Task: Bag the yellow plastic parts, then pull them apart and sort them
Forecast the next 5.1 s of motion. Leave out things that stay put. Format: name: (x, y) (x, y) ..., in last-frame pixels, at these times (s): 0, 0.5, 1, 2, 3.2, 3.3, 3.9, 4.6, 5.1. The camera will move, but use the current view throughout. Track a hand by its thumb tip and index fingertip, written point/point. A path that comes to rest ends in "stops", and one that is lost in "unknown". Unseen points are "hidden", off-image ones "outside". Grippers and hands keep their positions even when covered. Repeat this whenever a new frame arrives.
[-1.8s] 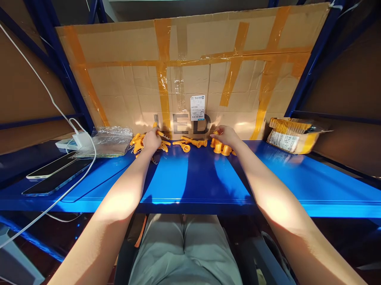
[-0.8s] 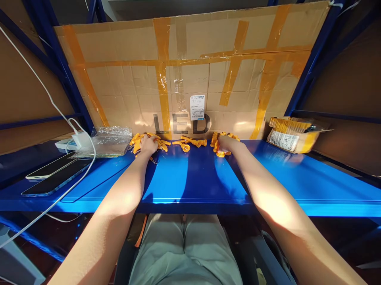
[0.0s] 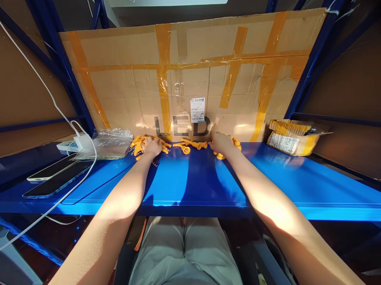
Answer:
yellow plastic stem: (178, 145) (181, 148) (187, 152) (183, 140) (177, 135) (175, 134) (154, 131) (152, 134) (152, 138)
yellow plastic cone cap: (186, 150) (187, 150) (194, 153) (195, 139) (210, 132) (212, 130) (212, 142) stops
left hand: (160, 142)/(160, 140) (185, 152)/(189, 147) (187, 156)/(193, 152) (182, 142)/(184, 137) (174, 138)/(175, 135) (170, 137)/(172, 134) (162, 141)/(161, 132) (160, 146)/(158, 135) (157, 143)/(157, 140)
right hand: (211, 142)/(212, 140) (202, 150)/(203, 146) (192, 154)/(192, 153) (197, 140)/(195, 137) (209, 132)/(209, 130) (210, 132)/(212, 130) (210, 146)/(211, 145) (216, 148)/(213, 148) (212, 144)/(211, 143)

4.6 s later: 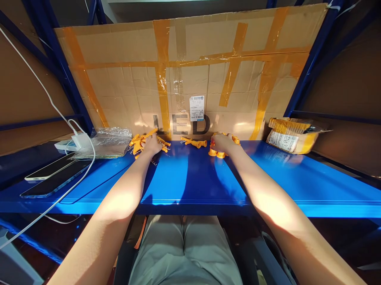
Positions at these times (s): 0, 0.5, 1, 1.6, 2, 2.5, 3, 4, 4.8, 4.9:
yellow plastic cone cap: hidden hidden (197, 145) (193, 142) (193, 136) (194, 138) (194, 138) (194, 143) stops
left hand: (160, 145)/(157, 134) (156, 141)/(156, 139) (160, 141)/(159, 140) (167, 141)/(168, 134) (181, 142)/(183, 132) (180, 141)/(181, 134) (182, 144)/(181, 139) (180, 148)/(180, 143) stops
right hand: (215, 147)/(212, 146) (211, 142)/(211, 142) (196, 137)/(197, 133) (192, 144)/(194, 140) (194, 139)/(192, 135) (194, 140)/(193, 136) (195, 139)/(193, 137) (194, 145)/(195, 145) (194, 142)/(194, 138) (195, 143)/(194, 141)

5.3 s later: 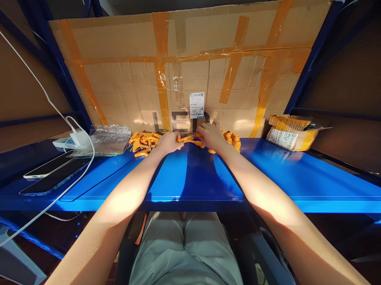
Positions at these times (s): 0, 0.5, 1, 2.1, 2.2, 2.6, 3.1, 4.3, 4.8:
yellow plastic stem: (182, 139) (166, 137) (158, 136) hidden hidden hidden hidden hidden hidden
yellow plastic cone cap: (198, 135) (208, 124) (212, 134) (210, 144) (210, 144) hidden hidden hidden hidden
yellow plastic stem: (188, 141) (188, 141) (188, 141) (188, 141) (188, 141) (188, 141) (189, 141) (181, 137) (181, 137)
yellow plastic cone cap: (200, 144) (200, 144) (200, 144) (200, 144) (200, 144) (200, 144) (197, 144) (193, 135) (193, 136)
left hand: (180, 143)/(179, 140) (162, 138)/(166, 134) (160, 138)/(162, 137) (170, 146)/(165, 136) (170, 146)/(164, 136) (170, 146)/(164, 136) (171, 144)/(165, 135) (179, 140)/(181, 137) (179, 140)/(180, 138)
right hand: (200, 135)/(198, 133) (208, 125)/(205, 122) (207, 135)/(207, 133) (209, 145)/(207, 143) (209, 146)/(207, 142) (207, 145)/(205, 140) (197, 146)/(197, 143) (194, 136)/(191, 134) (193, 137)/(191, 134)

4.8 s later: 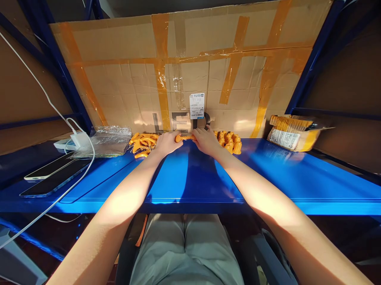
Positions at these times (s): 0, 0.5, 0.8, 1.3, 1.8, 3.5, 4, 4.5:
yellow plastic stem: (181, 138) (180, 138) (181, 137) (179, 138) (180, 137) (163, 138) stops
yellow plastic cone cap: (193, 137) (192, 137) (193, 136) (192, 138) (192, 137) (205, 138) (205, 140) hidden
left hand: (180, 141)/(180, 138) (179, 141)/(180, 138) (180, 140)/(180, 136) (177, 140)/(178, 135) (178, 139)/(180, 133) (165, 145)/(167, 141) stops
right hand: (193, 138)/(191, 135) (194, 139)/(191, 136) (195, 137)/(192, 134) (193, 140)/(191, 137) (195, 137)/(192, 134) (205, 138)/(205, 137) (206, 139)/(207, 139) (201, 141)/(198, 137)

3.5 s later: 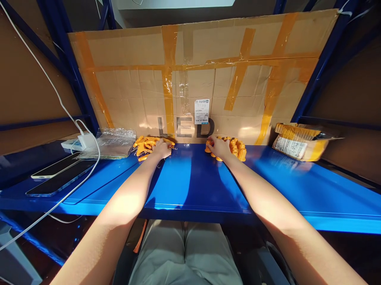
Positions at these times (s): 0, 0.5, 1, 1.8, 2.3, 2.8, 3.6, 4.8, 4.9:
yellow plastic stem: hidden hidden hidden hidden hidden (169, 142) (168, 135) (178, 146) (179, 147)
yellow plastic cone cap: hidden hidden hidden hidden hidden (216, 146) (211, 146) (196, 155) (196, 154)
left hand: (169, 149)/(171, 145) (169, 152)/(171, 147) (169, 150)/(171, 145) (175, 152)/(174, 143) (173, 151)/(173, 142) (170, 142)/(167, 143) (173, 132)/(172, 132) (173, 141)/(174, 137) (175, 143)/(176, 138)
right hand: (209, 143)/(208, 143) (210, 145)/(211, 145) (204, 146)/(202, 143) (213, 150)/(209, 148) (225, 137)/(221, 138) (216, 147)/(214, 147) (209, 147)/(208, 144) (195, 159)/(192, 156) (195, 158)/(192, 154)

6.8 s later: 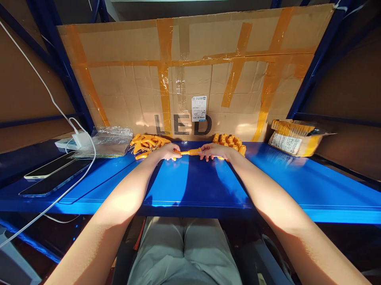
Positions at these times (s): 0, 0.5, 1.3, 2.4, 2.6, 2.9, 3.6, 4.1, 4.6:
right hand: (194, 155)/(200, 156) (194, 144)/(202, 158) (196, 145)/(201, 158) (195, 143)/(201, 157) (194, 144)/(200, 157) (195, 149)/(200, 157) (196, 152)/(201, 158) (195, 151)/(202, 158) (195, 148)/(201, 157)

